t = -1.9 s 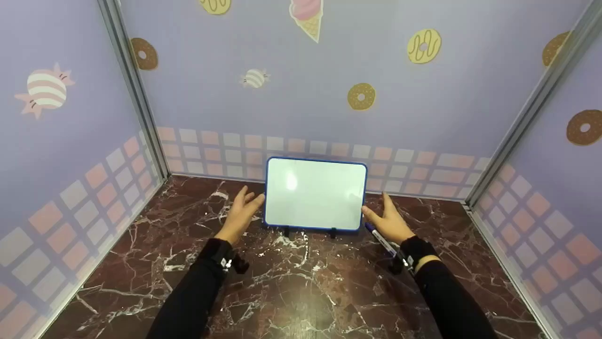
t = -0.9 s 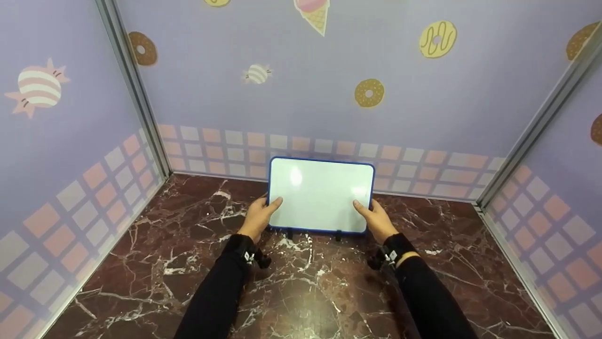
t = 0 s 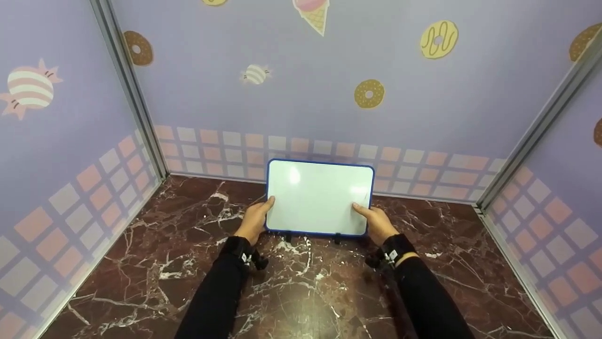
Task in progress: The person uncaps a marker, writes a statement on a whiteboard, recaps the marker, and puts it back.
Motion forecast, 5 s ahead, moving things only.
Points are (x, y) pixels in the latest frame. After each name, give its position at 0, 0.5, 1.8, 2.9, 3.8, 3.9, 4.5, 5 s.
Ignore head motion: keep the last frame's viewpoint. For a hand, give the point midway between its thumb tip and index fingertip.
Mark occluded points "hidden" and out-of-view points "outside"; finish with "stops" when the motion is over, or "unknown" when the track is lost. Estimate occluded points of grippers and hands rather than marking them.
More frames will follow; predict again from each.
blue-framed whiteboard: (319, 198) (318, 198) (320, 206) (331, 221) stops
left hand: (270, 199) (270, 198) (273, 205) (281, 220) (281, 221) (281, 220) (280, 218) (262, 214)
right hand: (347, 202) (347, 203) (350, 211) (360, 229) (362, 230) (362, 230) (363, 230) (382, 224)

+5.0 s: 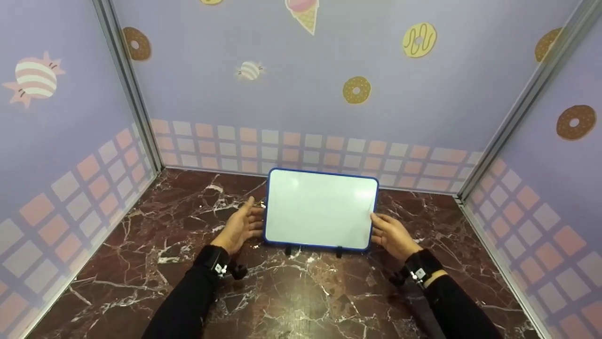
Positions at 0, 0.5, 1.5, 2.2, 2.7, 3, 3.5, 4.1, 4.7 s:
white marker pen: hidden (380, 237) (378, 234) (405, 209) (391, 195) (363, 205) (332, 230) (321, 243) (322, 246)
blue marker cap: hidden hidden hidden (398, 194) (382, 177) (352, 188) (314, 215) (303, 234) (302, 237)
left hand: (256, 202) (243, 202) (245, 207) (235, 202) (243, 190) (263, 193) (293, 203) (305, 227) (307, 235)
right hand: (369, 211) (382, 207) (376, 234) (401, 212) (388, 200) (363, 210) (331, 234) (322, 247) (316, 248)

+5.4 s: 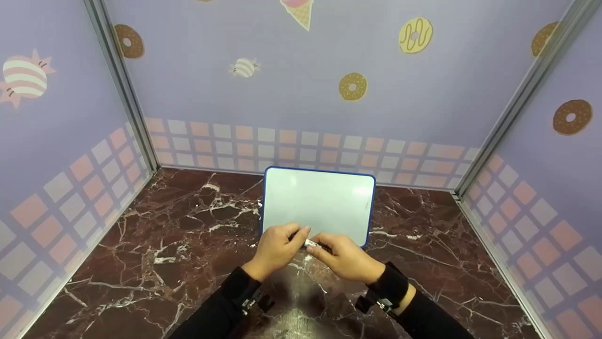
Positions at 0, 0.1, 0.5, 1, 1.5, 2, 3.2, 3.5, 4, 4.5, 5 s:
white marker pen: (313, 245) (313, 245) (312, 247) (313, 243) (312, 247) (331, 244) (331, 237) stops
blue marker cap: hidden hidden hidden hidden hidden (267, 220) (232, 220) (225, 221) (217, 225) (215, 229) (214, 232)
left hand: (296, 234) (295, 234) (293, 235) (295, 232) (295, 235) (263, 214) (243, 215) (229, 218) (218, 225) (215, 230) (215, 231)
right hand: (304, 248) (305, 248) (305, 249) (308, 247) (307, 252) (327, 253) (327, 242) stops

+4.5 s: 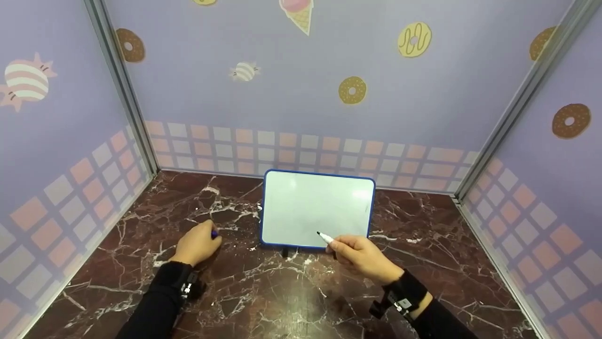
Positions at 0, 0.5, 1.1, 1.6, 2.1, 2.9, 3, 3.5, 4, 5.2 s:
white marker pen: (330, 240) (329, 240) (329, 240) (325, 231) (326, 228) (321, 226) (321, 225) (297, 218) (285, 210) (281, 203)
left hand: (215, 233) (215, 235) (214, 227) (245, 201) (268, 212) (272, 220) (272, 220) (272, 219) (270, 219) (268, 227)
right hand: (326, 246) (325, 246) (325, 246) (321, 237) (320, 234) (317, 230) (315, 228) (294, 219) (281, 213) (279, 206)

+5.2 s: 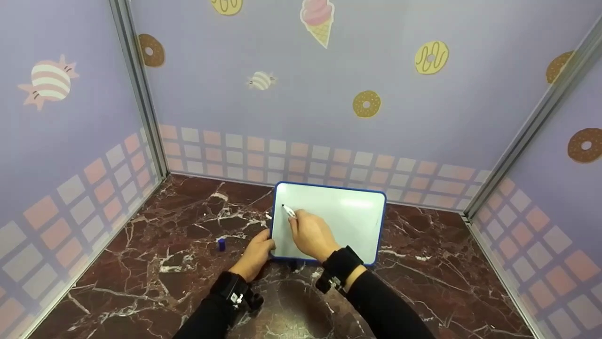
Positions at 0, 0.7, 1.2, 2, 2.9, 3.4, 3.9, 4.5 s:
white marker pen: (292, 214) (289, 228) (289, 233) (291, 225) (290, 223) (290, 223) (291, 223) (298, 223)
right hand: (290, 217) (288, 233) (287, 237) (289, 229) (288, 227) (288, 227) (289, 227) (296, 226)

